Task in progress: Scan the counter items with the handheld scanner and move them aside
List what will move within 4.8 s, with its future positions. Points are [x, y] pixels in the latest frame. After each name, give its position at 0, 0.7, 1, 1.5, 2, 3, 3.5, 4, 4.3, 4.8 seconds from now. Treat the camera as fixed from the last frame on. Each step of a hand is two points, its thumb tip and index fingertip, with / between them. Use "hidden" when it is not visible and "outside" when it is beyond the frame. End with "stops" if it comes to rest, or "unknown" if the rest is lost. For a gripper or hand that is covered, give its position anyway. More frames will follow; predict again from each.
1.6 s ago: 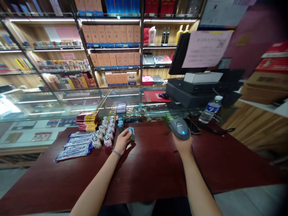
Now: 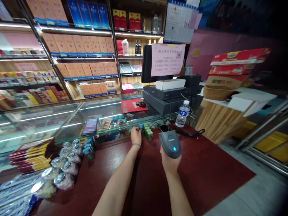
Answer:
gray handheld barcode scanner: hidden [169, 143] [165, 141] [148, 144] [136, 153] [135, 155] [137, 154] [122, 172] [124, 171] [137, 158]
small blue-green gum pack: [88, 152] [88, 152] [88, 152] [88, 152] [88, 152] [87, 154] [97, 153] stops
left hand: [140, 130]/[139, 129] [140, 130]/[137, 127] [132, 133]/[129, 130] [97, 151]/[95, 148] [88, 158]/[82, 154] [90, 155]/[85, 149] [94, 153]/[97, 147] [92, 153]/[95, 147] [92, 153]/[95, 148] [96, 155]/[96, 151]

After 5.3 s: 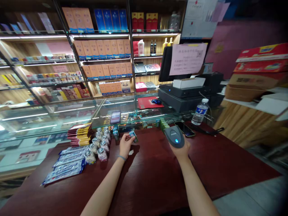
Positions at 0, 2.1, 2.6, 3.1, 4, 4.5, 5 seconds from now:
gray handheld barcode scanner: [174, 136] hidden [178, 136] [164, 140] [156, 145] [158, 143] [150, 147]
small blue-green gum pack: [133, 136] [159, 123] stops
small blue-green gum pack: [116, 134] [116, 134] [116, 134] [116, 134] [116, 136] [120, 135] [126, 139]
left hand: [135, 137]/[131, 136] [159, 126]/[156, 123] [143, 131]/[141, 129] [119, 138]/[116, 136] [119, 138]/[116, 131] [123, 137]/[118, 130] [125, 137]/[126, 133]

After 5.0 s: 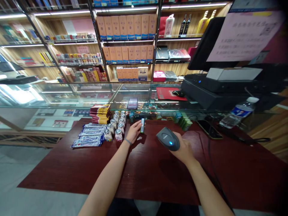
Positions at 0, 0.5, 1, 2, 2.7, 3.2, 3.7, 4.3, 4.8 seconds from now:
gray handheld barcode scanner: [168, 139] [162, 144] [164, 142] [206, 133] [213, 137] [215, 137] [214, 137] [193, 138] [175, 138]
small blue-green gum pack: [143, 125] [140, 124] [140, 124] [167, 120] [180, 120] stops
left hand: [142, 124]/[143, 121] [139, 122]/[139, 119] [139, 122]/[139, 119] [169, 122]/[166, 121] [181, 123]/[178, 120] [181, 121]/[179, 119] [181, 121]/[178, 119] [153, 120]/[149, 117] [135, 123]/[131, 120]
right hand: [170, 144]/[171, 134] [168, 148]/[164, 138] [168, 146]/[165, 132] [197, 134]/[206, 132] [200, 136]/[212, 135] stops

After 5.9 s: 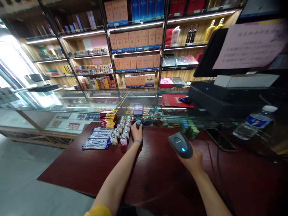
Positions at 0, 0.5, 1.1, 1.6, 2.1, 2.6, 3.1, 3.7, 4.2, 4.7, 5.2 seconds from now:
gray handheld barcode scanner: [180, 145] [170, 147] [165, 151] [182, 142] [211, 139] [230, 143] [229, 143] [229, 144] [216, 142] [194, 139] [182, 141]
small blue-green gum pack: [138, 124] [146, 129] [146, 129] [148, 130] [171, 129] [187, 131] stops
left hand: [141, 125]/[139, 123] [145, 128]/[146, 126] [146, 128]/[146, 126] [149, 130]/[148, 126] [172, 130]/[168, 126] [188, 133]/[184, 130] [187, 133]/[186, 131] [186, 133]/[183, 130] [170, 130]/[166, 124] [143, 125]/[139, 121] [142, 122]/[135, 117]
right hand: [180, 147]/[182, 146] [175, 153]/[173, 142] [171, 157]/[169, 149] [182, 148]/[184, 142] [205, 144]/[213, 141] [220, 145]/[230, 142] [219, 145]/[230, 142] [219, 145]/[230, 143] [206, 144]/[218, 141] [189, 143]/[195, 141] [179, 145]/[185, 140]

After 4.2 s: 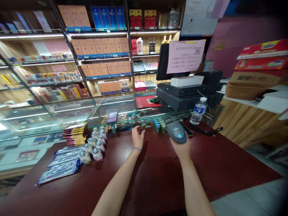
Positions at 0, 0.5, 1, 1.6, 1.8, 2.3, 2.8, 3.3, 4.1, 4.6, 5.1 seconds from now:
gray handheld barcode scanner: [177, 132] [161, 134] [153, 139] [153, 139] [154, 139] [145, 147] [143, 151] [145, 148] [173, 134] [181, 133] [184, 134]
small blue-green gum pack: [113, 128] [113, 128] [113, 128] [117, 131] [126, 136] [122, 136] [120, 136] [119, 136] [135, 136] [155, 129] [159, 129]
left hand: [143, 130]/[140, 126] [119, 132]/[114, 128] [117, 129]/[110, 126] [120, 132]/[116, 128] [127, 135]/[125, 131] [121, 134]/[122, 131] [120, 135]/[120, 131] [118, 133]/[120, 132] [136, 135]/[131, 133] [158, 132]/[153, 129] [161, 132]/[158, 129]
right hand: [170, 136]/[178, 131] [158, 139]/[163, 136] [151, 143]/[155, 137] [152, 143]/[154, 137] [153, 143]/[155, 137] [150, 151]/[147, 142] [149, 155]/[145, 148] [150, 152]/[146, 143] [167, 137]/[174, 132] [174, 135]/[181, 132] [175, 136]/[184, 132]

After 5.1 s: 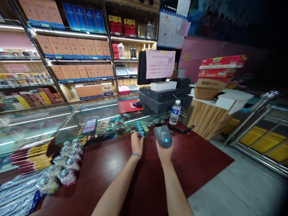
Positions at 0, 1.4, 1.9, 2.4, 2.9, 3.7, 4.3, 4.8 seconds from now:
gray handheld barcode scanner: [163, 136] [159, 136] [138, 145] [127, 156] [127, 158] [130, 153] [119, 168] [123, 162]
small clear bottle of pink candy: [68, 177] [68, 177] [68, 177] [68, 177] [69, 174] [99, 153] [96, 150] [96, 153]
left hand: [143, 137]/[141, 134] [132, 140]/[127, 134] [96, 157]/[91, 152] [54, 176]/[46, 173] [76, 180]/[68, 167] [94, 158]/[95, 144] [92, 153]/[93, 145] [92, 154]/[96, 150]
right hand: [156, 139]/[164, 134] [153, 140]/[160, 135] [134, 151]/[139, 144] [127, 160]/[129, 153] [127, 161]/[128, 154] [130, 157]/[131, 151] [126, 167]/[120, 159] [128, 164]/[123, 156]

